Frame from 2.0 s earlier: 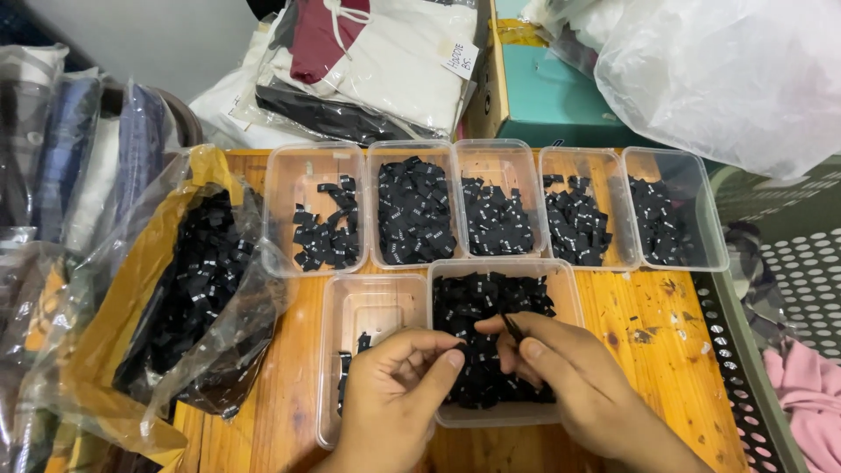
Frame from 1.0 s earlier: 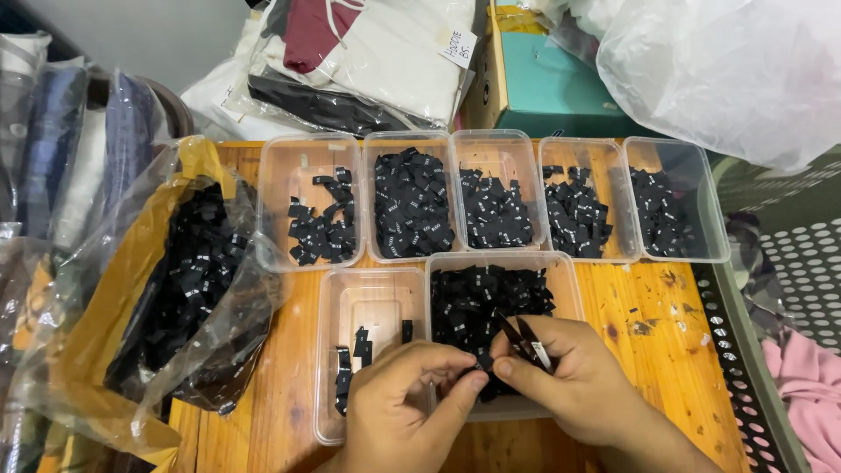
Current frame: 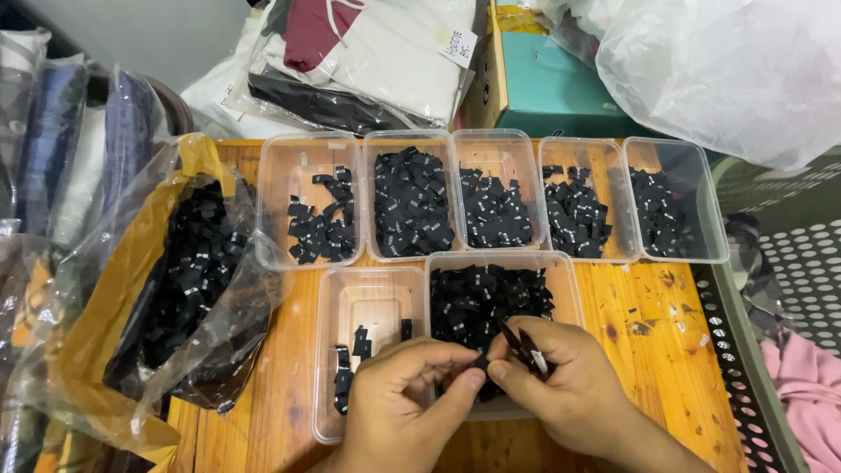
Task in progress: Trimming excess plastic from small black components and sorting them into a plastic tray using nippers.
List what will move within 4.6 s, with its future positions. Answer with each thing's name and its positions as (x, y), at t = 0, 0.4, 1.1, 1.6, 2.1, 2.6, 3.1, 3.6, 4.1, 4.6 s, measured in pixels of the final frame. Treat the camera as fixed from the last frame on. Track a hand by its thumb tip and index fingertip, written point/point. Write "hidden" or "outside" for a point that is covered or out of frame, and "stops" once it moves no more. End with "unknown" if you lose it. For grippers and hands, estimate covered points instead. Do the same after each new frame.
black thread nippers: (527, 352) (505, 346) (480, 352) (480, 354) (477, 356) (478, 355) (478, 355) (478, 356) (477, 355) (487, 338)
small black size tag: (481, 360) (461, 346) (450, 336) (449, 341) (448, 343) (449, 342) (448, 342) (448, 342) (449, 343) (454, 337)
left hand: (481, 374)/(477, 357) (457, 356)/(455, 351) (442, 346)/(448, 331) (443, 351)/(447, 336) (444, 352)/(448, 340) (445, 354)/(449, 341) (445, 354)/(449, 341) (444, 354)/(451, 344) (445, 352)/(452, 342) (446, 351)/(454, 332)
right hand: (492, 364)/(496, 371) (503, 361)/(473, 354) (485, 363)/(458, 347) (479, 373)/(458, 354) (479, 375)/(458, 359) (479, 373)/(461, 357) (478, 373)/(460, 360) (476, 372)/(459, 356) (477, 370)/(463, 359) (502, 356)/(479, 348)

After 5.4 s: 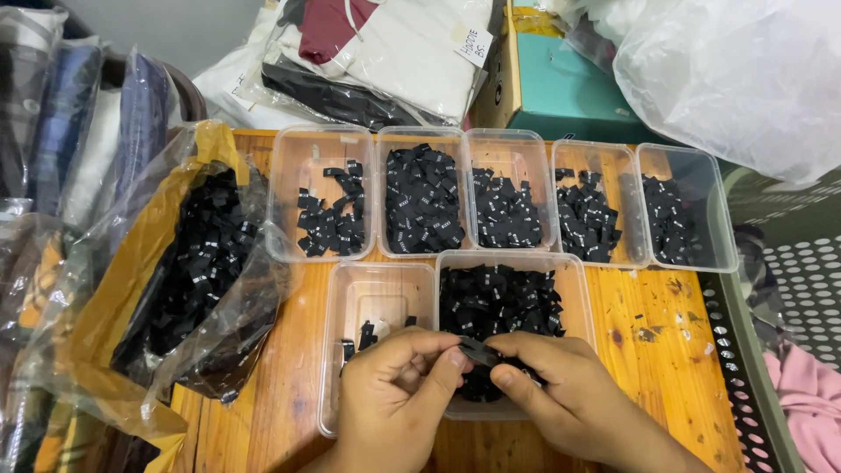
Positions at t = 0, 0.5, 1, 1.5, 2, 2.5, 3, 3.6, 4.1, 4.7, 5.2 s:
black thread nippers: (494, 356) (491, 357) (490, 356) (492, 357) (490, 356) (499, 334) (536, 315) (535, 305) (548, 339) (543, 346) (537, 329)
small black size tag: (464, 344) (462, 343) (462, 344) (464, 345) (462, 345) (466, 338) (456, 341) (467, 346) (487, 356) (486, 361) (495, 325)
left hand: (459, 355)/(466, 348) (458, 353)/(466, 347) (456, 350)/(464, 347) (460, 354)/(466, 351) (460, 355)/(463, 354) (460, 351)/(468, 333) (454, 352)/(453, 337) (455, 360)/(469, 331) (462, 364)/(476, 346) (474, 375)/(475, 332) (468, 368)/(456, 315)
right hand: (496, 373)/(474, 355) (494, 374)/(476, 356) (491, 370)/(472, 360) (495, 374)/(476, 356) (492, 371)/(475, 359) (512, 350)/(485, 342) (545, 323)/(508, 311) (550, 323)/(513, 308) (503, 356)/(505, 343) (509, 357)/(498, 349) (499, 334)/(497, 332)

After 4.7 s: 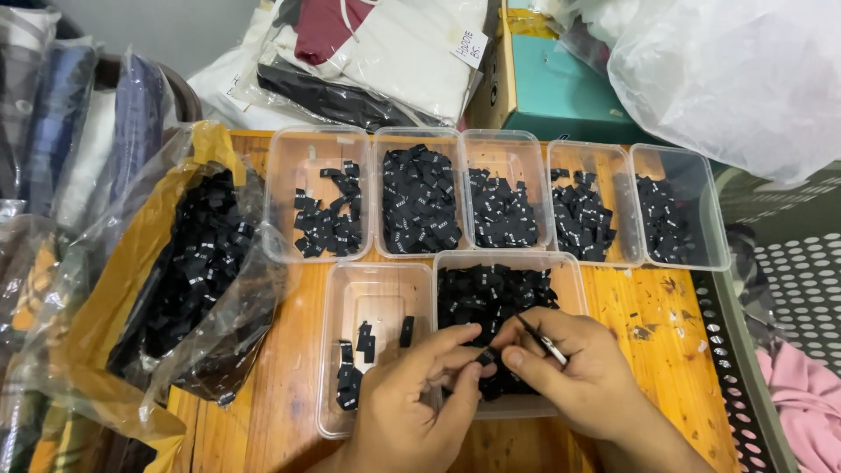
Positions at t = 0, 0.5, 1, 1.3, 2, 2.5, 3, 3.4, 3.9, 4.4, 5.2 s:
black thread nippers: (543, 342) (537, 325) (498, 214) (551, 247) (518, 313) (522, 333) (556, 323) (559, 318) (546, 340) (557, 339) (561, 346)
small black size tag: (488, 356) (495, 321) (482, 216) hidden hidden hidden hidden hidden hidden hidden hidden
small black size tag: hidden hidden hidden hidden hidden hidden (520, 313) (500, 341) (482, 345) (492, 351) (496, 363)
left hand: (476, 370)/(477, 327) (470, 363)/(458, 311) (431, 335)/(432, 319) (419, 335)/(421, 319) (434, 339)/(440, 325) (433, 342)/(438, 328) (441, 341)/(449, 328) (482, 355)/(492, 345) (471, 353)/(470, 344) (474, 366)/(486, 350) (489, 372)/(491, 354)
right hand: (509, 353)/(498, 345) (500, 330)/(498, 328) (482, 223)/(486, 197) (538, 261)/(523, 265) (507, 317)/(486, 301) (525, 342)/(513, 318) (522, 320)/(525, 325) (514, 342)/(513, 347) (498, 348)/(493, 351) (510, 345)/(501, 342) (511, 349)/(504, 346)

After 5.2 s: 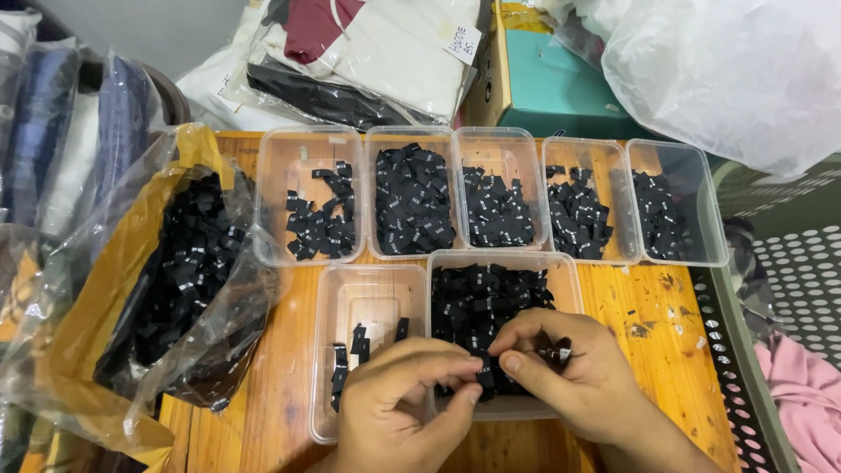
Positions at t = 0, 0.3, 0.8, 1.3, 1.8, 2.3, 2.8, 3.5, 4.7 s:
black thread nippers: (555, 352) (554, 352) (554, 353) (550, 355) (551, 364) (498, 355) (484, 363) (477, 366) (477, 365)
small black size tag: (488, 372) (487, 372) (490, 375) (492, 370) (480, 365) (456, 347) (455, 351) stops
left hand: (480, 382)/(481, 363) (479, 383)/(480, 362) (483, 388)/(488, 363) (478, 389)/(494, 378) (490, 388)/(476, 352) (454, 356)/(458, 346) (447, 357)/(454, 344) (446, 360)/(454, 350) (446, 360)/(451, 353)
right hand: (504, 356)/(496, 353) (502, 357)/(495, 356) (502, 359)/(499, 364) (502, 357)/(500, 362) (497, 362)/(493, 362) (500, 373)/(476, 341) (482, 387)/(473, 360) (479, 382)/(467, 373) (477, 378)/(466, 375)

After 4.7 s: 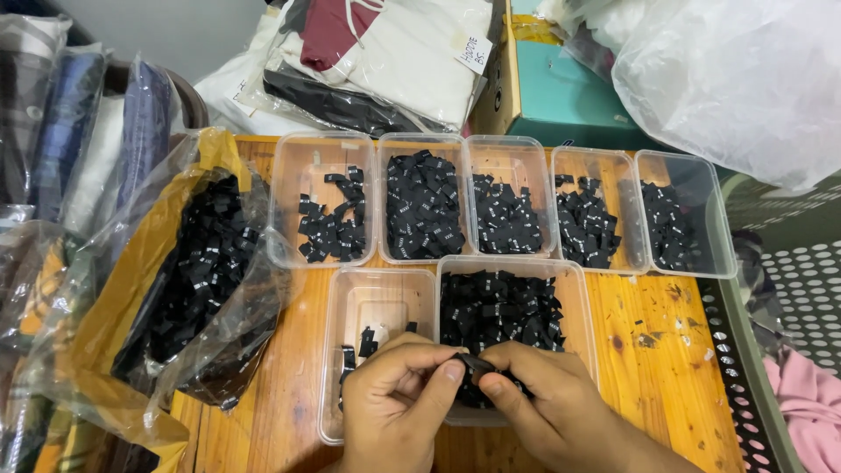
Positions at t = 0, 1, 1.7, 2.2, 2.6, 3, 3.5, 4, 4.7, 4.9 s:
black thread nippers: (486, 369) (488, 369) (500, 368) (490, 373) (489, 372) (530, 361) (550, 352) (547, 360) (502, 232) (487, 220)
small black size tag: (461, 357) (467, 360) (469, 362) (468, 362) (468, 363) (484, 364) (489, 363) (495, 374) (478, 240) (472, 234)
left hand: (456, 363)/(460, 356) (462, 366)/(470, 359) (461, 368)/(470, 361) (465, 370)/(469, 367) (465, 369)/(471, 368) (477, 368)/(487, 349) (490, 383)/(487, 346) (478, 370)/(481, 369) (493, 403)/(497, 397) (498, 402)/(501, 402)
right hand: (487, 381)/(475, 378) (487, 384)/(472, 374) (497, 380)/(480, 374) (490, 385)/(476, 381) (490, 384)/(477, 383) (501, 374)/(498, 361) (511, 354)/(518, 364) (503, 378)/(503, 367) (485, 241)/(493, 237) (471, 230)/(477, 231)

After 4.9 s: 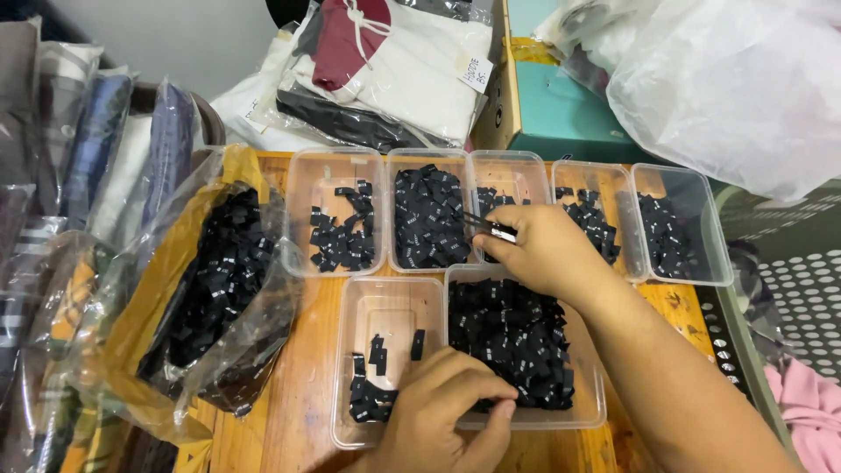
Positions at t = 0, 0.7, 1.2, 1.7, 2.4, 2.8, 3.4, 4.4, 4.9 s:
black thread nippers: (493, 229) (584, 298) (575, 332) (582, 323) (577, 388) (551, 385) (551, 368) (546, 349) (548, 354)
small black size tag: hidden hidden hidden (551, 322) (507, 386) (494, 383) (492, 386) (502, 382) (499, 383)
left hand: (509, 397)/(511, 396) (424, 370)/(402, 328) (422, 362)/(403, 326) (450, 364)/(452, 354) (496, 382)/(497, 379) (496, 388)/(482, 352) (494, 391)/(474, 343) (486, 386)/(502, 374) (489, 382)/(501, 376)
right hand: (477, 239)/(483, 239) (556, 307)/(550, 293) (583, 348)/(558, 303) (567, 329)/(553, 314) (510, 394)/(511, 380) (493, 402)/(510, 370) (503, 385)/(498, 376) (510, 356)/(513, 367) (510, 361)/(510, 370)

